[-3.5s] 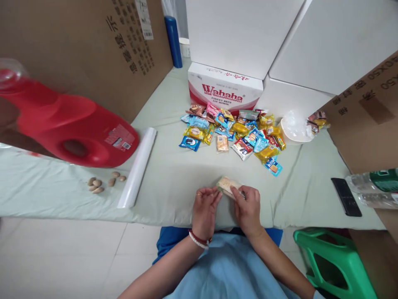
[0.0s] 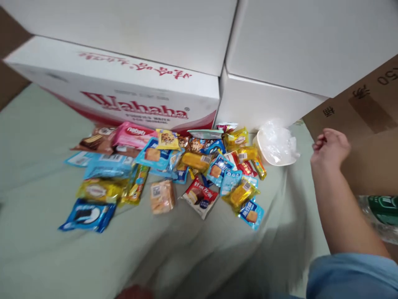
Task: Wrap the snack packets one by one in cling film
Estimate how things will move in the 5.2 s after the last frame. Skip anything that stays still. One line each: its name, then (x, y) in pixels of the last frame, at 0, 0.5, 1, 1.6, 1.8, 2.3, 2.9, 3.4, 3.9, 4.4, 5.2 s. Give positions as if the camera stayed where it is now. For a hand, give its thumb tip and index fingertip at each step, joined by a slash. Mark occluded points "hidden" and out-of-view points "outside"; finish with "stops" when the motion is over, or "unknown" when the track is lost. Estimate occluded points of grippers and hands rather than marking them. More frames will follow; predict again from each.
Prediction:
clear cling film sheet: hidden (291, 153) (322, 137) (176, 229) (180, 232) (168, 247) (188, 231) (178, 250) (167, 249) (160, 262) (187, 249)
right hand: (321, 135)/(322, 130) (302, 158)/(301, 154) (313, 151)/(322, 162) (186, 243)/(197, 226) (191, 235)/(197, 229) (185, 244)/(192, 222) (196, 234)/(197, 230) (205, 229)/(207, 223) (218, 238)/(218, 233) (197, 257)/(203, 252) (222, 244)/(230, 238)

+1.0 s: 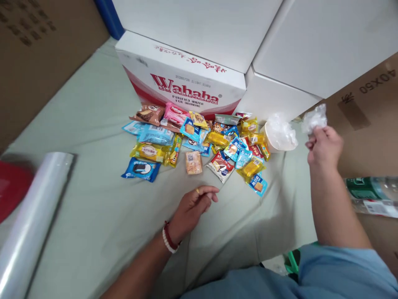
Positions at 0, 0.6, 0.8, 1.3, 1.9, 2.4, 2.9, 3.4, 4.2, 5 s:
clear cling film sheet: (314, 120) (208, 181) (211, 183) (204, 190) (216, 184) (212, 193) (207, 188) (205, 193) (219, 191) (213, 187)
left hand: (215, 193)/(220, 192) (210, 189)/(205, 192) (209, 191)/(203, 194) (193, 183)/(194, 189) (198, 187)/(198, 192) (189, 184)/(183, 188) (187, 184)/(183, 186) (187, 187)/(185, 189) (204, 197)/(201, 199) (212, 202)/(209, 201)
right hand: (308, 130)/(313, 138) (217, 188)/(222, 182) (220, 184)/(222, 184) (215, 191)/(219, 179) (223, 186)/(222, 185) (230, 182)/(229, 181) (241, 185)/(240, 183) (231, 189)/(231, 193) (244, 189)/(247, 191) (216, 198)/(215, 200)

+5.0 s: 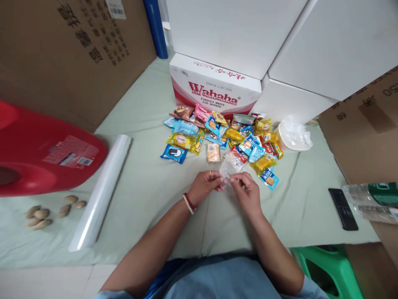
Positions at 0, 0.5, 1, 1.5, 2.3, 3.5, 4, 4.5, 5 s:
clear cling film sheet: (229, 170) (229, 174) (246, 184) (240, 196) (236, 186) (240, 198) (236, 208) (236, 218) (227, 215)
left hand: (228, 180)/(225, 182) (228, 182)/(225, 184) (230, 188)/(227, 176) (225, 175)/(220, 181) (220, 170)/(214, 173) (208, 170)/(203, 172) (205, 179)/(199, 180) (228, 204)/(227, 192) (212, 210)/(216, 191)
right hand: (231, 178)/(230, 181) (232, 183)/(232, 179) (258, 176)/(259, 178) (264, 179)/(265, 180) (260, 203)/(255, 200) (233, 258)/(230, 262) (222, 244)/(220, 237) (236, 219)/(231, 206) (250, 209)/(249, 194)

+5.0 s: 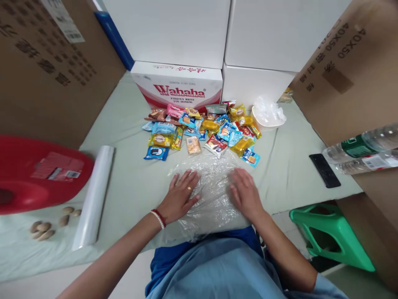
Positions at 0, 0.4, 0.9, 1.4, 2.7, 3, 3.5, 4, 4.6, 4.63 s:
clear cling film sheet: (213, 196) (207, 193) (204, 198) stops
pink Nabati wafer packet: (175, 110) (175, 110) (175, 110) (175, 110) (175, 110) (175, 110) (176, 99) (202, 191) (198, 191) (198, 191)
red and white snack packet: (216, 145) (216, 145) (216, 145) (216, 154) (230, 152) stops
blue biscuit packet: (187, 120) (187, 120) (187, 120) (187, 120) (197, 112) (219, 130) (220, 130) (222, 130) hidden hidden
left hand: (198, 194)/(201, 178) (189, 183)/(189, 168) stops
right hand: (232, 187)/(230, 174) (221, 196)/(215, 182) (236, 145)/(232, 142) (219, 153)/(219, 147) (199, 111)/(200, 114) (218, 117)/(220, 111) (183, 108)/(182, 104) (211, 200)/(207, 191) (214, 127)/(210, 117) (216, 126)/(213, 116)

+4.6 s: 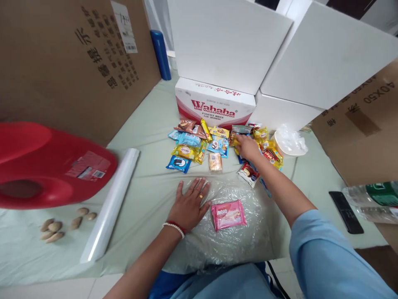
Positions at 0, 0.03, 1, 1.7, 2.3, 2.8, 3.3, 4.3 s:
brown chocolate wafer packet: (198, 131) (198, 131) (198, 131) (198, 131) (229, 170) (232, 220) (229, 221) (230, 217)
light blue snack packet: (189, 140) (189, 140) hidden (193, 167) stops
yellow cake packet with white label: (185, 151) (185, 151) hidden (219, 158) stops
clear orange cracker packet: (215, 162) (215, 162) hidden (231, 165) stops
left hand: (209, 201)/(210, 184) (209, 201)/(211, 184) (210, 203)/(210, 185) (210, 202)/(210, 185) (210, 201)/(208, 183) (203, 206)/(209, 190) (196, 267)/(203, 239) (190, 238)/(197, 228)

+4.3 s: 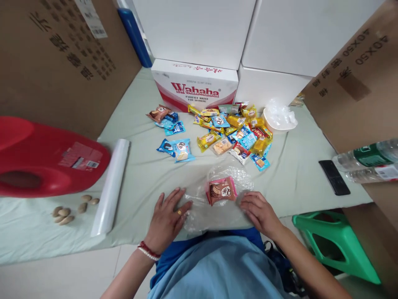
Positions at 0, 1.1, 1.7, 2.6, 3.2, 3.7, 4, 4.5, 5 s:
clear cling film sheet: (215, 198) (216, 186) (225, 186) (225, 195) (215, 200) (219, 196) (222, 195) (218, 187) (213, 185)
pink Nabati wafer packet: (231, 187) (228, 194) (232, 194) (219, 189) (215, 190) (212, 194) (211, 195) (214, 183) (210, 178)
brown chocolate wafer packet: (220, 191) (222, 183) (227, 193) (217, 199) (218, 196) (218, 195) (217, 196) (216, 188) (213, 188)
left hand: (185, 212)/(192, 203) (226, 194)/(226, 174) (219, 191)/(223, 193) (207, 196)/(209, 190) (180, 200)/(178, 193) (186, 208)/(193, 196) (207, 213)/(207, 196) (210, 197)/(210, 183) (213, 183)/(209, 178)
right hand: (246, 210)/(237, 207) (233, 185)/(238, 192) (236, 181)/(240, 185) (220, 210)/(209, 201) (220, 204)/(208, 202) (223, 202)/(211, 194) (223, 203)/(212, 190) (220, 196)/(217, 176) (222, 200)/(222, 180)

